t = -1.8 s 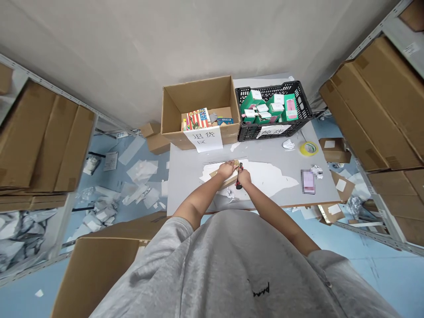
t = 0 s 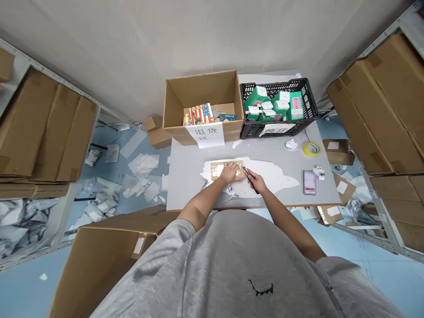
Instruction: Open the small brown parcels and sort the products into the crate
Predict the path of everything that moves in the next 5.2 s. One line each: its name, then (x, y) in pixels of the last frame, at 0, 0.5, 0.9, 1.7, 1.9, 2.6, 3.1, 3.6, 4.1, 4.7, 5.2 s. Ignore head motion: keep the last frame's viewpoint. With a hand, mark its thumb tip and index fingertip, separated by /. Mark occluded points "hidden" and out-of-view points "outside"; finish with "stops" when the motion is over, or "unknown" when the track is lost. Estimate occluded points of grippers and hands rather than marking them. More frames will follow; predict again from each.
red and black utility knife: (251, 180) (251, 182) (251, 180) (253, 182) (252, 183) (255, 172) (243, 173) stops
left hand: (243, 180)/(238, 170) (243, 181)/(239, 172) (243, 181)/(239, 172) (243, 174)/(240, 172) (244, 176)/(240, 171) (224, 177)/(224, 172) (219, 179)/(217, 169) (212, 168)/(214, 158) (211, 155)/(211, 159) (213, 165)/(218, 160) (216, 173)/(222, 167)
right hand: (248, 175)/(247, 169) (247, 176)/(246, 171) (248, 177)/(246, 171) (248, 177)/(247, 171) (249, 178)/(249, 173) (255, 176)/(259, 168) (231, 174)/(229, 167) (231, 170)/(238, 161) (232, 169)/(240, 160) (243, 161)/(249, 158) (240, 166)/(238, 154)

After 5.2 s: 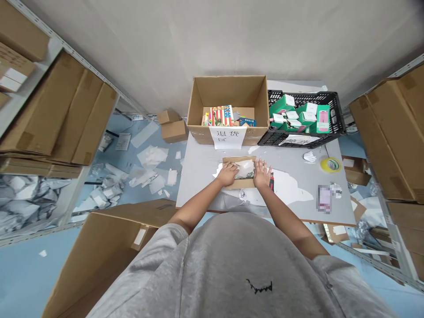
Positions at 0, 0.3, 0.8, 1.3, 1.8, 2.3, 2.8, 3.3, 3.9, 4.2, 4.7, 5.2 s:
green and pink product box: hidden (242, 174) (242, 174) (242, 174) (242, 174) (242, 174) (242, 174) (237, 175) (235, 175) (242, 168) (227, 175) (236, 183)
left hand: (233, 177)/(240, 171) (221, 174)/(228, 167) (234, 172)/(236, 170) (229, 173)/(233, 163) (231, 174)/(235, 169) (236, 177)/(239, 169) (228, 177)/(229, 173) (230, 173)/(232, 170) (227, 178)/(228, 172) (233, 177)/(233, 165) (214, 160)/(216, 154) (220, 158)/(229, 159)
right hand: (257, 173)/(257, 160) (257, 175)/(258, 160) (246, 176)/(247, 164) (245, 176)/(246, 165) (243, 182)/(245, 169) (245, 178)/(243, 170) (247, 174)/(245, 170) (242, 175)/(242, 172) (248, 175)/(245, 170) (249, 176)/(243, 169) (249, 174)/(246, 171) (264, 161)/(258, 147)

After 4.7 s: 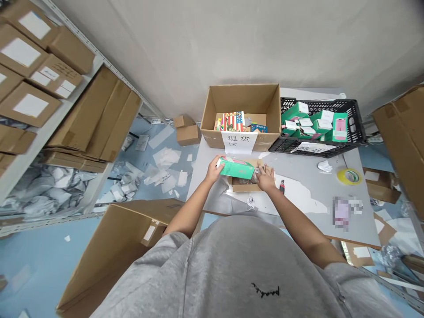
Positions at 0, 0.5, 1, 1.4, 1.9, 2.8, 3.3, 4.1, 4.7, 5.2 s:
green and pink product box: (237, 170) (248, 163) (257, 167) (258, 171) (261, 174) (257, 173) (264, 173) (272, 176) (255, 177) (257, 160)
pale green bottle: hidden hidden hidden hidden hidden hidden hidden (301, 158) (312, 158) (293, 170)
left hand: (225, 163)/(227, 157) (230, 161)/(239, 162) (238, 163)/(244, 165) (242, 165)/(247, 165) (245, 167)/(245, 167) (242, 166)/(241, 166) (247, 168)/(243, 162) (259, 186)/(258, 176) (248, 186)/(246, 177) (254, 172)/(252, 168)
right hand: (259, 179)/(255, 176) (274, 166)/(269, 152) (273, 171)/(277, 165) (286, 167)/(298, 160) (286, 174)/(280, 174) (273, 179)/(271, 171) (283, 180)/(280, 171) (308, 157)/(303, 152) (348, 144)/(331, 142) (305, 155)/(291, 158)

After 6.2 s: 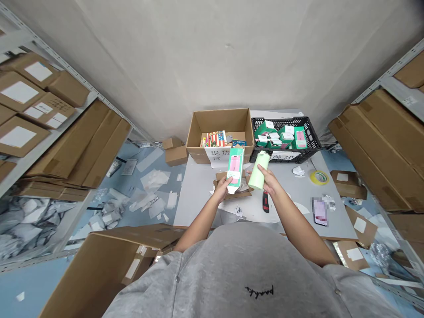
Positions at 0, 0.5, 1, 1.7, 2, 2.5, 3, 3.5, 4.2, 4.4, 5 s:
green and pink product box: (235, 167) (234, 167) (235, 169) (239, 175) (242, 176) (238, 170) stops
pale green bottle: (259, 170) (259, 170) (260, 170) (286, 144) (278, 145) (267, 155) (260, 162) (257, 165) hidden hidden hidden
left hand: (233, 177)/(234, 175) (232, 177)/(232, 175) (232, 179)/(232, 175) (232, 182)/(230, 176) (233, 184)/(231, 174) (220, 172)/(221, 167) (218, 169)/(223, 165) (222, 171)/(223, 168) stops
right hand: (256, 166)/(256, 166) (256, 166)/(257, 165) (256, 169)/(259, 167) (278, 147)/(286, 139) (269, 148)/(279, 139) (265, 155)/(276, 144) (261, 162)/(266, 158) (253, 170)/(263, 160) (266, 166)/(270, 155) (272, 164)/(276, 154) (260, 168)/(257, 161)

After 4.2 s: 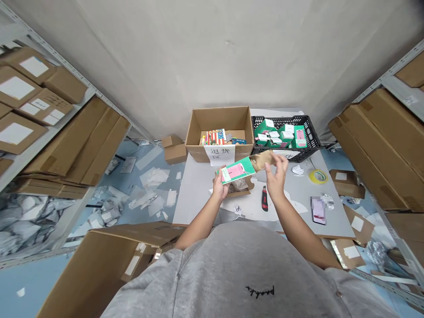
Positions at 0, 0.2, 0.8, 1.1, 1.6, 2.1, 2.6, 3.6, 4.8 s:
green and pink product box: (238, 170) (238, 170) (239, 171) (240, 172) (241, 171) (240, 171) (244, 171) (298, 117) (284, 124)
left hand: (220, 169)/(224, 166) (220, 169)/(223, 164) (221, 170)/(225, 166) (223, 169)/(227, 167) (223, 170)/(226, 167) (223, 170)/(225, 168) (222, 169)/(225, 167) (284, 112)/(283, 114) (220, 175)/(218, 170)
right hand: (265, 165)/(269, 154) (272, 163)/(275, 153) (259, 167)/(257, 160) (259, 168)/(254, 159) (259, 166)/(256, 155) (258, 169)/(253, 156) (258, 171)/(260, 160) (301, 121)/(314, 111) (246, 184)/(247, 173)

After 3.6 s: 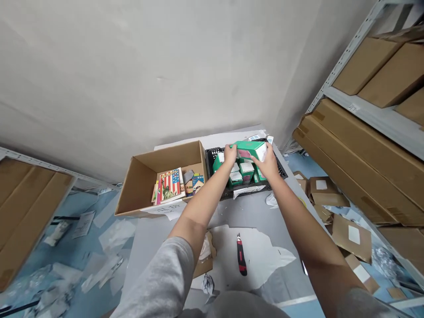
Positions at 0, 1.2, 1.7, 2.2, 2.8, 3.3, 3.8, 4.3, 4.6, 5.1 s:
small brown cardboard parcel: (203, 255) (191, 253) (192, 248) (283, 222) (344, 237) hidden hidden hidden hidden hidden
green and pink product box: (250, 150) (241, 154) stops
left hand: (236, 144)/(235, 145) (163, 255)/(163, 244) (165, 275)/(170, 264) (246, 249)/(248, 232) (247, 286)/(249, 275) (271, 293)/(268, 271) (283, 293)/(271, 263) (294, 294)/(279, 265) stops
right hand: (252, 157)/(264, 143) (201, 263)/(203, 240) (186, 270)/(203, 246) unknown

